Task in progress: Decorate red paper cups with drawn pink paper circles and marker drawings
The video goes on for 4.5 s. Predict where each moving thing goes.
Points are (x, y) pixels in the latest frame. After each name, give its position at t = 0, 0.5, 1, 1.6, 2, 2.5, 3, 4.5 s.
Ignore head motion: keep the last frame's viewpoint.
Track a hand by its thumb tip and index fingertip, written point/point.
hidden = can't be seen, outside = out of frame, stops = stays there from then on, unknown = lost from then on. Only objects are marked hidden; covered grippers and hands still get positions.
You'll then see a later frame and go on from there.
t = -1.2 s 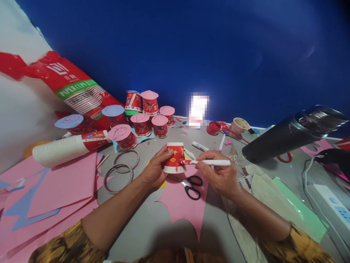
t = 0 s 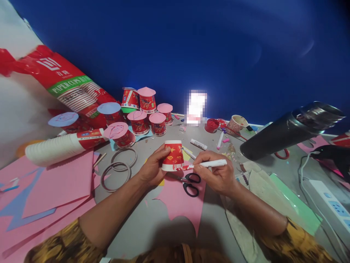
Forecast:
red patterned paper cup: (173, 156) (172, 155) (172, 155) (173, 156) (173, 156) (173, 156) (173, 155) (168, 151)
white marker with red tip: (207, 164) (210, 162) (211, 160) (208, 164) (207, 163) (209, 158) (210, 156) (210, 153)
left hand: (173, 148)/(174, 145) (171, 147)/(173, 145) (170, 148)/(173, 146) (172, 149)/(175, 146) (173, 149)/(176, 146) (171, 148)/(174, 146) (169, 147)/(174, 145) (164, 142)/(174, 141)
right hand: (197, 163)/(194, 169) (198, 162)/(196, 166) (198, 161)/(197, 164) (195, 164)/(194, 167) (195, 164)/(193, 168) (196, 160)/(196, 164) (196, 158)/(196, 162) (211, 156)/(208, 153)

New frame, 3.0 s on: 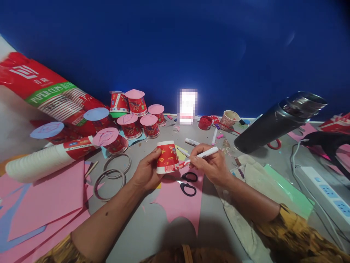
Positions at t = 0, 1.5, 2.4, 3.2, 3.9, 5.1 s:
white marker with red tip: (202, 155) (205, 150) (222, 142) (226, 144) stops
white marker with blue end: (185, 153) (185, 153) (185, 153) (193, 140) (191, 166) (192, 164)
left hand: (163, 149)/(168, 147) (157, 144)/(167, 142) (158, 144)/(168, 143) (158, 144)/(168, 145) (161, 143)/(168, 145) (163, 146)/(171, 146)
right hand: (190, 157)/(190, 162) (206, 154)/(203, 150) (217, 144)/(216, 142) (197, 146)/(194, 144) (186, 169)/(184, 167) (186, 167)/(184, 167)

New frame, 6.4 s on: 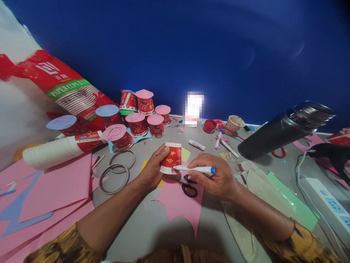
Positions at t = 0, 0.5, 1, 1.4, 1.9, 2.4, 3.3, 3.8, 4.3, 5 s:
white marker with blue end: (195, 169) (198, 162) (201, 161) (201, 162) (203, 160) (205, 160) (204, 162) (203, 164) (203, 162) (205, 160)
right hand: (189, 169)/(187, 170) (193, 162)/(191, 165) (196, 161)/(193, 164) (196, 161)/(193, 163) (198, 159)/(195, 162) (200, 158)/(197, 162) (200, 159)/(199, 165) (200, 160)/(199, 167) (200, 160)/(199, 167) (200, 158)/(198, 163)

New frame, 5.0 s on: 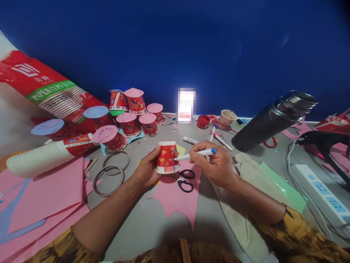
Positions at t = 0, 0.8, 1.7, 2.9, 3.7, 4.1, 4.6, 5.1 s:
white marker with blue end: (196, 155) (196, 156) (195, 157) (193, 164) (196, 160) (200, 151) (197, 158) (193, 161)
right hand: (192, 153)/(190, 158) (192, 154)/(191, 159) (192, 156)/(190, 163) (188, 164)/(187, 171) (191, 159)/(191, 164) (195, 147)/(193, 150) (190, 157)/(188, 158) (186, 160)/(184, 162)

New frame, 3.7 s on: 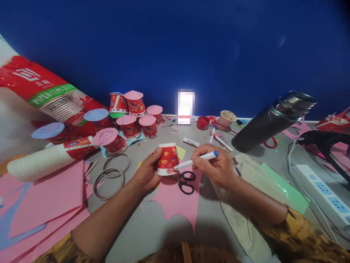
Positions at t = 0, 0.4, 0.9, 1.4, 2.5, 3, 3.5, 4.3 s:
white marker with blue end: (196, 161) (200, 151) (197, 158) (193, 161) (197, 161) (196, 164) (196, 162) (192, 168)
right hand: (191, 159)/(191, 165) (195, 148)/(193, 151) (190, 158)/(189, 159) (186, 161)/(184, 163) (191, 160)/(189, 165) (189, 164)/(189, 169) (189, 161)/(189, 167) (184, 169)/(183, 173)

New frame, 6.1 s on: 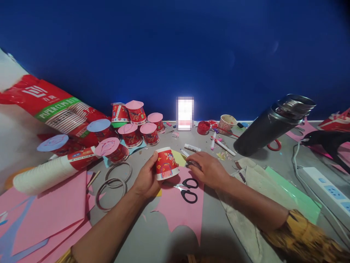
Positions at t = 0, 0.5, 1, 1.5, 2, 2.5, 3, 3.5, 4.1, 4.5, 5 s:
red patterned paper cup: (166, 164) (165, 162) (163, 163) (161, 160) (167, 158) (176, 164) (182, 163) (181, 165) (171, 156) (168, 155) (171, 158)
white marker with blue end: (189, 158) (187, 158) (186, 160) (186, 160) (186, 160) (195, 163) (195, 163) (195, 163) (192, 163) (199, 153) (200, 166)
left hand: (160, 151)/(170, 152) (158, 151)/(168, 151) (157, 152)/(166, 149) (152, 149)/(164, 148) (166, 165)/(167, 148) (173, 178)/(173, 149) (182, 184)/(174, 147) (183, 183)/(178, 149) (175, 168)/(164, 143) (170, 167)/(161, 143) (179, 169)/(167, 145)
right hand: (190, 166)/(185, 162) (191, 167)/(187, 168) (190, 169)/(188, 169) (189, 169)/(188, 169) (190, 170)/(189, 169) (182, 194)/(185, 144) (188, 177)/(185, 145) (188, 179)/(183, 146) (195, 167)/(198, 163) (199, 155)/(197, 153) (195, 166)/(194, 168)

